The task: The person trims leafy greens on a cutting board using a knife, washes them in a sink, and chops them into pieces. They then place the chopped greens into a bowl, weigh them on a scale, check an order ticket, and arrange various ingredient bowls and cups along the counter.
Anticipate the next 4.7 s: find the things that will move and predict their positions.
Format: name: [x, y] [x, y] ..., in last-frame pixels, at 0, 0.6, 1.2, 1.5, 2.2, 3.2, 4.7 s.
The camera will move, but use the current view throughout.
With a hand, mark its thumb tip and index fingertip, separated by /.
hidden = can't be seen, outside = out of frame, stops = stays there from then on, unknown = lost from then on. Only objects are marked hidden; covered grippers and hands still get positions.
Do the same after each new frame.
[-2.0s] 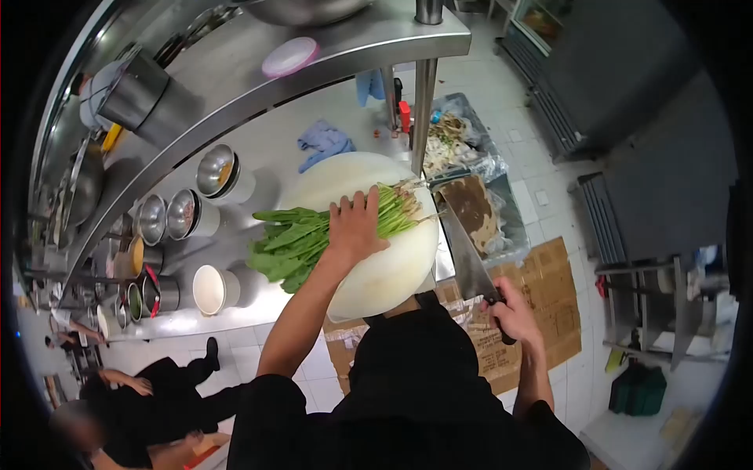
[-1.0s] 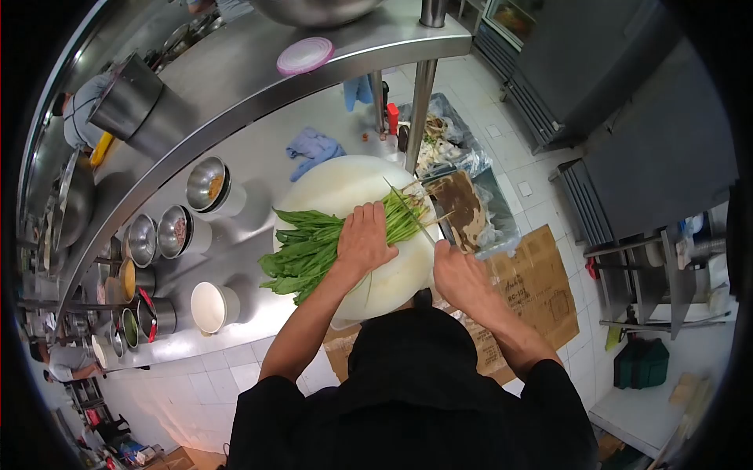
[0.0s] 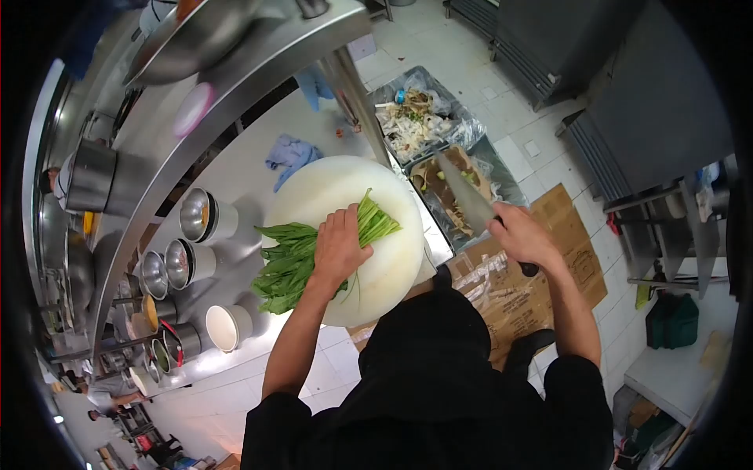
bunch of leafy greens: [318, 256] [329, 258] [327, 261] [329, 260] [336, 275] [329, 284] [282, 367]
cleaver with dark handle: [473, 202] [419, 223] [393, 211] [491, 204] [435, 237] [430, 229] [331, 212]
left hand: [365, 244]/[353, 206] [377, 245]/[357, 210] [376, 249]/[359, 211] [371, 251]/[360, 214] [381, 276]/[362, 238] [379, 275]/[362, 244] [246, 364]/[236, 344]
right hand: [494, 224]/[500, 223] [454, 265]/[457, 258] [424, 246]/[423, 239] [513, 229]/[513, 223] [487, 265]/[481, 253] [463, 247]/[462, 237] [331, 345]/[324, 325]

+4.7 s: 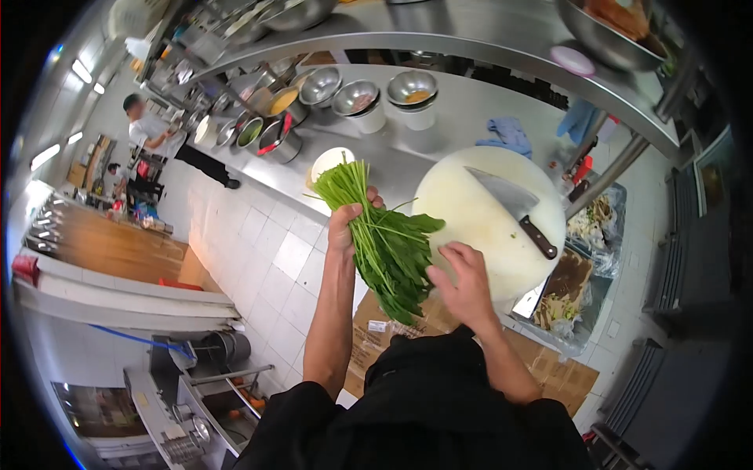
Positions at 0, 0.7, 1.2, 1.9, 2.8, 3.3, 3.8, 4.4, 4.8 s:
bunch of leafy greens: [379, 241] [266, 309] [214, 274] [174, 242] [174, 210] [172, 217] [191, 235] [231, 267] [249, 262]
empty steel mixing bowl: hidden hidden [199, 106] [199, 106] [211, 102] [206, 97] [198, 183] [227, 351] [337, 300]
left hand: [361, 207]/[368, 188] [259, 287]/[261, 268] [213, 261]/[209, 252] [169, 239]/[169, 242] [174, 208]/[173, 213] [173, 212]/[172, 218] unknown
right hand: [434, 270]/[444, 254] [249, 272]/[256, 274] [201, 260]/[209, 251] [178, 196]/[180, 198] [210, 100]/[216, 98] [200, 90]/[199, 87] unknown

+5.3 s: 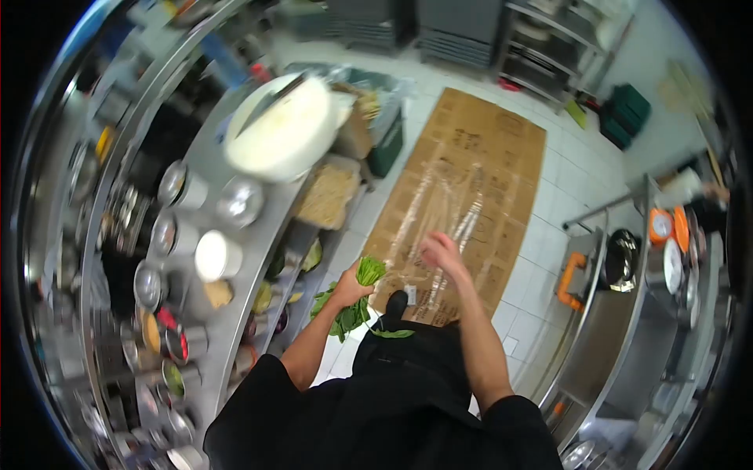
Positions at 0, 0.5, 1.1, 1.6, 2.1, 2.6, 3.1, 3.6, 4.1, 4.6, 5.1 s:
bunch of leafy greens: [352, 301] [579, 285] [666, 350] [654, 351] [648, 373] [649, 372] [653, 361] [658, 369] [667, 371] [662, 376] [657, 364]
left hand: [374, 286]/[372, 266] [587, 295]/[594, 285] [674, 350]/[671, 350] [661, 356]/[661, 354] [653, 383]/[650, 383] [655, 379]/[653, 379] [665, 374]/[664, 364] [665, 386]/[665, 383] [670, 379]/[678, 374] [673, 380]/[674, 380] [668, 371]/[671, 369]
right hand: [429, 241]/[428, 233] [589, 360]/[588, 355] [649, 378]/[652, 379] [668, 349]/[665, 352] [650, 389]/[646, 385] [658, 380]/[651, 383] [662, 370]/[659, 364] [665, 373]/[664, 373] [672, 367]/[671, 374] [672, 375]/[668, 382] [664, 375]/[662, 369]

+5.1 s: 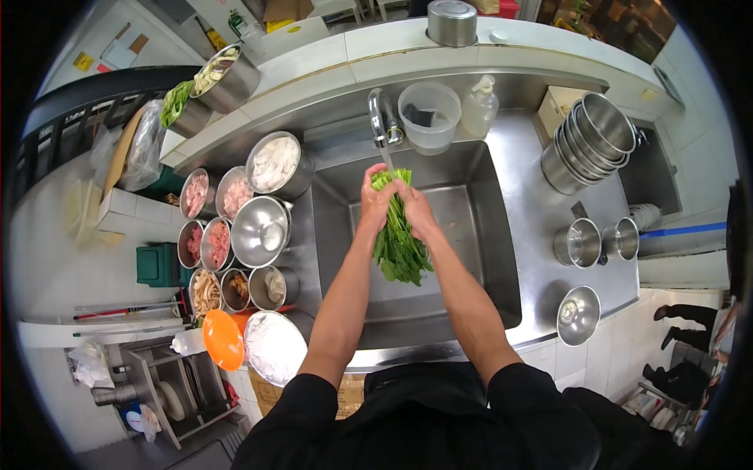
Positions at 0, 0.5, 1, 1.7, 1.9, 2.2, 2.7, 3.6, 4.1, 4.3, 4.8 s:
bunch of leafy greens: [398, 229] [409, 220] [399, 194] [402, 218] [400, 221] [391, 219] [398, 214] [415, 195] [399, 219] [402, 219] [409, 206]
left hand: [392, 183]/[383, 168] [400, 190]/[400, 172] [413, 198]/[403, 158] [434, 155]/[410, 143] [418, 159]/[398, 151] [400, 168]/[396, 160] [422, 159]/[397, 129] [420, 166]/[416, 145] [401, 181]/[395, 163] [424, 172]/[400, 147] [396, 171]/[383, 159]
right hand: [402, 183]/[394, 185] [404, 209]/[411, 182] [385, 198]/[397, 168] [386, 186]/[406, 152] [378, 187]/[407, 150] [374, 199]/[392, 161] [390, 185]/[393, 166] [399, 191]/[406, 150] [385, 211]/[384, 190] [388, 192]/[393, 175] [393, 206]/[397, 163]

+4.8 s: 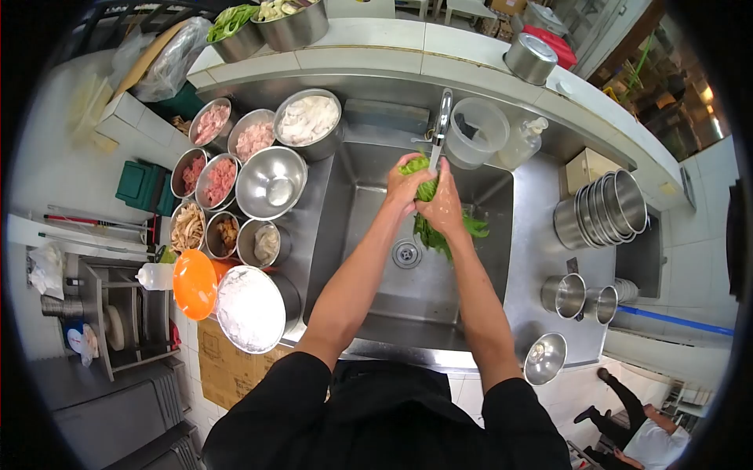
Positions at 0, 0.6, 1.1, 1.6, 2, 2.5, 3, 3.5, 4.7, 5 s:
bunch of leafy greens: [433, 209] [424, 215] [428, 199] [437, 206] [432, 225] [442, 206] [431, 214] [425, 226] [445, 199] [438, 216]
left hand: [434, 171]/[423, 155] [453, 160]/[435, 131] [453, 197]/[435, 156] [463, 175]/[459, 151] [407, 173]/[407, 157] [468, 183]/[465, 161] [452, 203]/[454, 178] [426, 206]/[417, 190] [458, 181]/[454, 165] [451, 196]/[447, 176]
right hand: [418, 203]/[436, 165] [423, 190]/[428, 173] [419, 191]/[433, 168] [431, 194]/[448, 166] [473, 204]/[467, 192] [478, 254]/[476, 251] [470, 269]/[468, 264] [461, 251]/[459, 249] [553, 180]/[556, 177] [631, 143]/[631, 134]

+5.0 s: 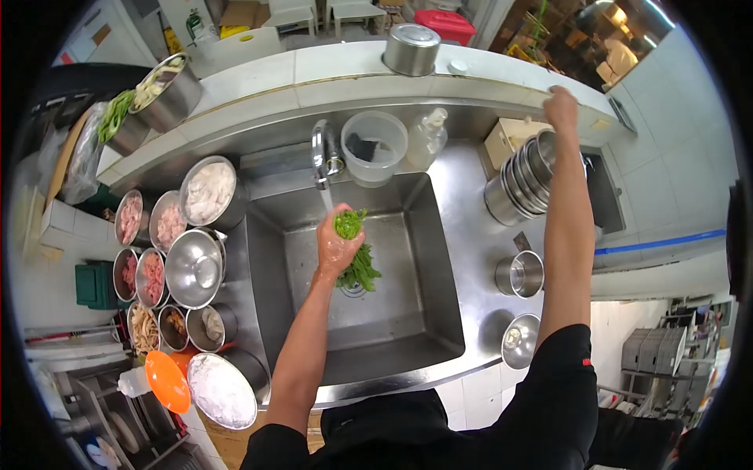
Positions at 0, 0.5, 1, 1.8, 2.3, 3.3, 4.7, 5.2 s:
bunch of leafy greens: [354, 253] [324, 285] [356, 261] [336, 291] [376, 328] [374, 295] [364, 317] outside
chrome faucet handle: [333, 166] [333, 166] [320, 179] [335, 164] [335, 164] [335, 164] hidden hidden
left hand: [361, 228]/[351, 210] [307, 258]/[293, 251] [355, 233]/[343, 219] [319, 266]/[306, 253] [381, 299]/[375, 279] [322, 437]/[314, 418] [412, 458]/[409, 455] outside
right hand: [546, 98]/[544, 89] [317, 227]/[320, 232] [312, 199]/[311, 179] [335, 248]/[338, 209] [359, 315]/[361, 266] [372, 270]/[378, 250] [345, 300]/[348, 276] outside

